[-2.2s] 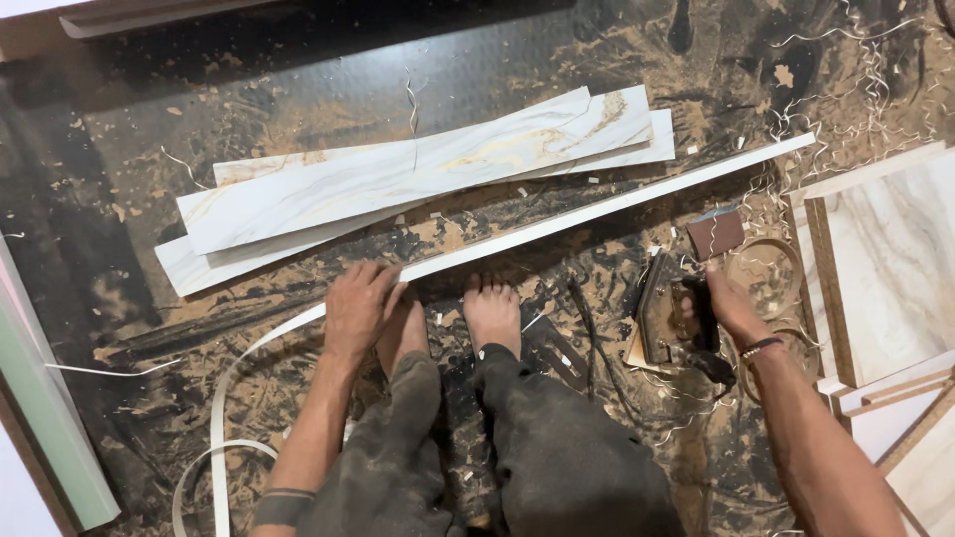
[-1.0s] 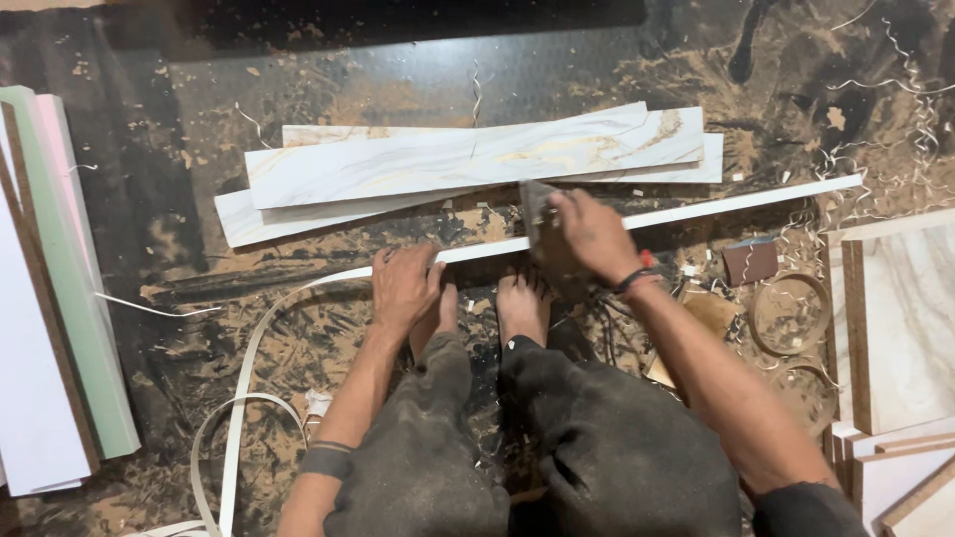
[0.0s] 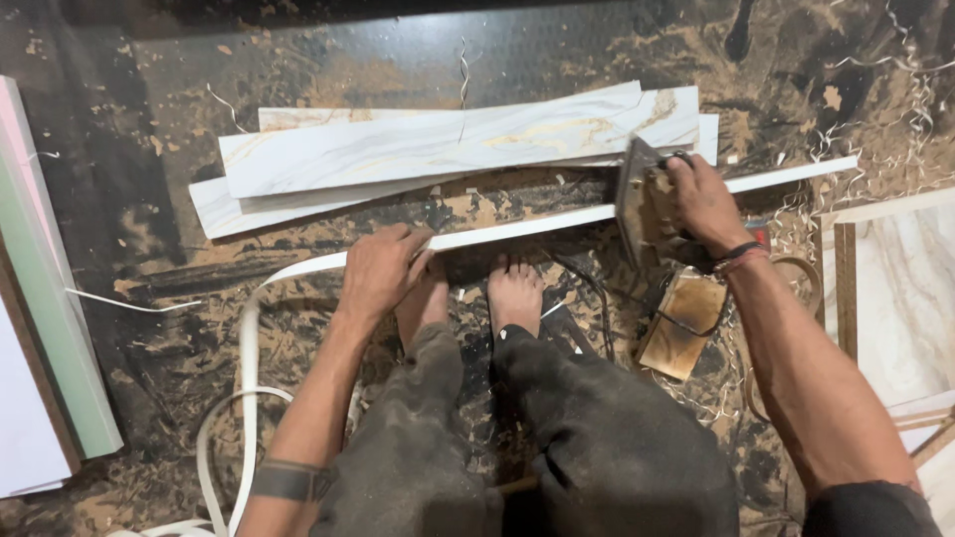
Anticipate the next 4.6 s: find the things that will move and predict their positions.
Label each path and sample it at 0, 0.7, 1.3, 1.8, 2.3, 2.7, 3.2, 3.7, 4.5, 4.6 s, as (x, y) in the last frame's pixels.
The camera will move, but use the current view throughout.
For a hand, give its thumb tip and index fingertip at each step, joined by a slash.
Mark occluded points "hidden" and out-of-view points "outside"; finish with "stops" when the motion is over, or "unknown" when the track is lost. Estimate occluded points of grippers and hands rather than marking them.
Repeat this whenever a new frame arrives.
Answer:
old metal clothes iron with black handle: (654, 213) (486, 238) (449, 244) (442, 245) (443, 245) (444, 245) (579, 219) (591, 213) (620, 206) (663, 199)
narrow marble-patterned board: (627, 212) (638, 206) (621, 211) (619, 211) (622, 210) (622, 210) (660, 200) (659, 201) (648, 201) (637, 208)
long white edge banding tape: (249, 343) (195, 395) (185, 436) (183, 438) (149, 441) (167, 361) stops
left hand: (435, 252)/(430, 234) (427, 253)/(423, 239) (425, 244)/(420, 245) (421, 241)/(417, 242) (390, 270)/(393, 268) (389, 271)/(377, 243) (435, 256)/(430, 237) stops
right hand: (673, 160)/(672, 168) (483, 200)/(504, 210) (450, 205)/(473, 214) (445, 205)/(468, 212) (445, 205)/(469, 211) (443, 207)/(467, 211) (592, 173)/(594, 173) (601, 173)/(598, 177) (616, 164)/(614, 162) (669, 155)/(668, 154)

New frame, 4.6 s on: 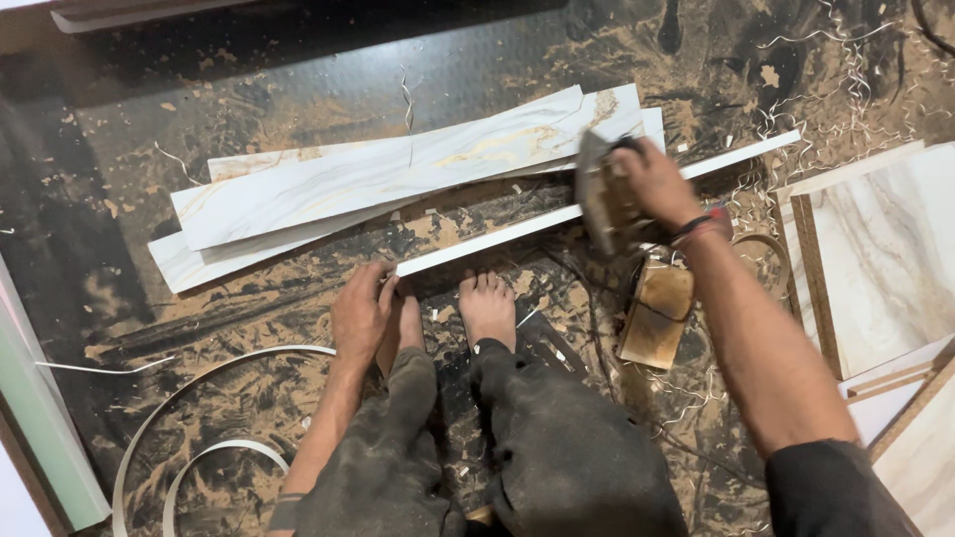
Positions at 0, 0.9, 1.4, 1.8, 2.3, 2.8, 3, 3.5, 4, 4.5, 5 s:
old metal clothes iron with black handle: (612, 198) (420, 263) (622, 203) (690, 273) (685, 295) stops
narrow marble-patterned board: (589, 209) (599, 203) (587, 210) (600, 203) (592, 213) (600, 218) (613, 220) (602, 230) (622, 218) (556, 221) (442, 277)
dark slotted plane blade: (552, 346) (552, 346) (552, 346) (552, 346) (552, 346) (552, 346) (552, 346) (552, 346) (542, 329) (534, 315) (559, 320)
left hand: (396, 278)/(390, 267) (369, 282)/(365, 263) (396, 283)/(394, 275) (392, 282)/(388, 270) (383, 297)/(387, 273) (390, 326)/(392, 293) (391, 334)/(380, 283) (402, 328)/(409, 298) (387, 330)/(377, 292) (352, 282)/(348, 260) (194, 351)/(185, 335)
right hand: (617, 152)/(618, 152) (402, 236)/(419, 227) (639, 161)/(641, 158) (705, 241)/(706, 243) (646, 183)/(651, 179) (455, 253)/(439, 212) (259, 402)/(222, 308) (607, 150)/(592, 159) (257, 385)/(204, 295) (524, 310)/(549, 282) (567, 284)/(568, 275)

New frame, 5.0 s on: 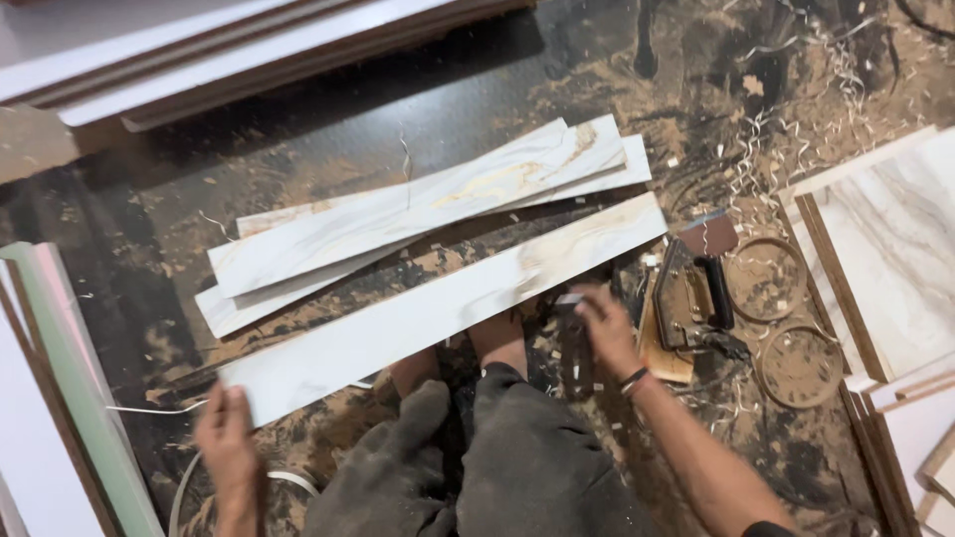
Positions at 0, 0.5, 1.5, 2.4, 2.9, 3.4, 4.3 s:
narrow marble-patterned board: (448, 306) (348, 366) (397, 338) (546, 134) (517, 272) (493, 305) (340, 352)
dark slotted plane blade: (573, 340) (597, 261) (277, 268) (481, 291) (548, 298) (578, 354) (592, 270)
left hand: (237, 390)/(230, 377) (94, 471)/(106, 458) (138, 409)/(137, 375) (418, 332)/(329, 252) (413, 363)/(390, 318) (316, 385)/(302, 381) (111, 432)/(104, 422)
right hand: (577, 305)/(578, 296) (591, 237)/(591, 231) (199, 338)/(199, 336) (566, 195)/(569, 26) (568, 250)/(556, 233) (585, 295)/(560, 328) (587, 242)/(581, 237)

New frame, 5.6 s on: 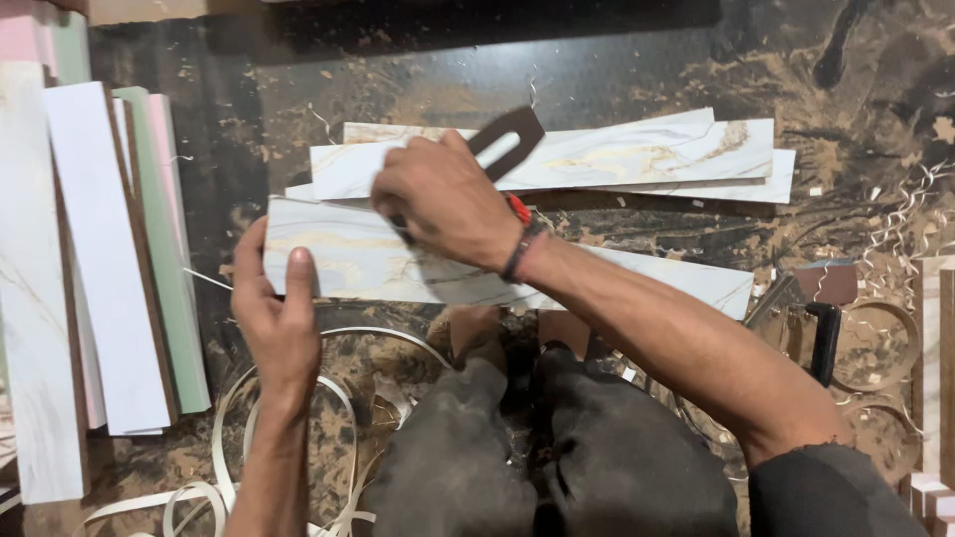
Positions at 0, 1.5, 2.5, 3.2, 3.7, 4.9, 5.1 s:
narrow marble-patterned board: (507, 276) (561, 224) (51, 305) (85, 260) stops
narrow marble-patterned board: (560, 161) (560, 161) (560, 161) (560, 161) (560, 161) (528, 270) (530, 257)
long white edge banding tape: (224, 418) (224, 418) (224, 418) (199, 535) (170, 457) (242, 420) (241, 422)
dark slotted plane blade: (485, 157) (739, 220) hidden hidden hidden hidden hidden
left hand: (295, 253)/(274, 222) (304, 323)/(306, 299) (43, 487)/(70, 474) (424, 333)/(427, 319) (413, 328)/(416, 309) (474, 309)/(472, 302) (477, 310)/(477, 300)
right hand: (391, 203)/(393, 212) (601, 254)/(615, 159) (603, 238)/(601, 228) (608, 253)/(613, 253) (578, 220)/(581, 178) (548, 302)/(533, 251) (553, 283)/(531, 245)

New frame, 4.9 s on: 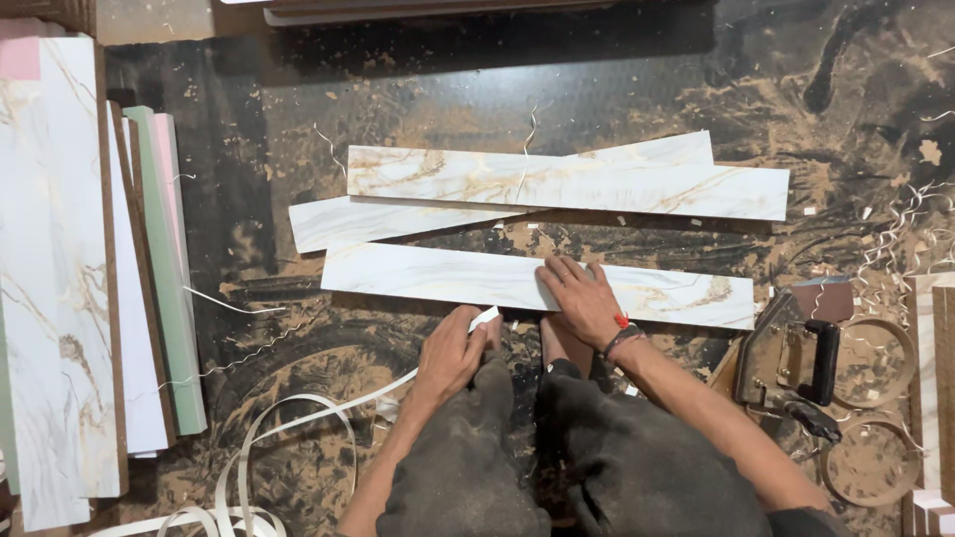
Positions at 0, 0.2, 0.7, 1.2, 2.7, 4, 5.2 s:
old metal clothes iron with black handle: (788, 362) (788, 362) (788, 362) (788, 362) (788, 362) (750, 328) (522, 257)
narrow marble-patterned board: (534, 285) (536, 272) (522, 260) (519, 262) (418, 283) stops
long white edge banding tape: (254, 440) (252, 442) (266, 409) (315, 403) (342, 335) (329, 311) (298, 310)
left hand: (481, 324)/(479, 317) (484, 326)/(483, 315) (501, 297)/(494, 276) (506, 304)/(500, 288) (537, 276)/(562, 252) (553, 263)/(582, 244) (448, 285)/(461, 267)
right hand: (553, 317)/(538, 266) (558, 298)/(536, 260) (524, 269)/(505, 249) (572, 287)/(562, 269) (644, 248)/(640, 233) (770, 297)/(764, 309) (517, 229)/(533, 224)

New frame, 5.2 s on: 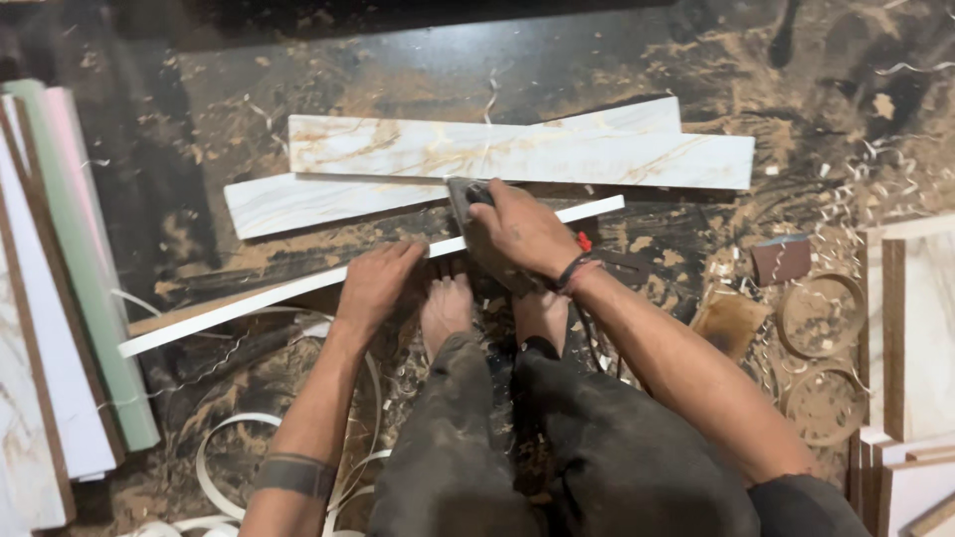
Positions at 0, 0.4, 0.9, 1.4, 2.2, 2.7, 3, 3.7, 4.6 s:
old metal clothes iron with black handle: (485, 239) (607, 211) (526, 230) (449, 242) (719, 196) (519, 228) (460, 242) (700, 193) (442, 244)
narrow marble-patterned board: (373, 264) (377, 265) (375, 264) (385, 264) (431, 258) (454, 248) (458, 247) (446, 250) (456, 244)
long white edge banding tape: (239, 310) (245, 303) (233, 305) (238, 305) (285, 285) (270, 295) (251, 297) (263, 292) (256, 288)
left hand: (410, 267)/(422, 246) (421, 260)/(425, 245) (423, 258)/(426, 241) (371, 275)/(378, 253) (463, 252)/(460, 237) (453, 252)/(448, 239) (413, 263)/(409, 247) stops
right hand: (479, 204)/(495, 198) (613, 172)/(619, 165) (525, 195)/(535, 190) (437, 226)/(455, 210) (742, 148)/(740, 147) (520, 197)/(536, 191) (450, 217)/(472, 209) (712, 147)/(715, 139) (436, 232)/(450, 211)

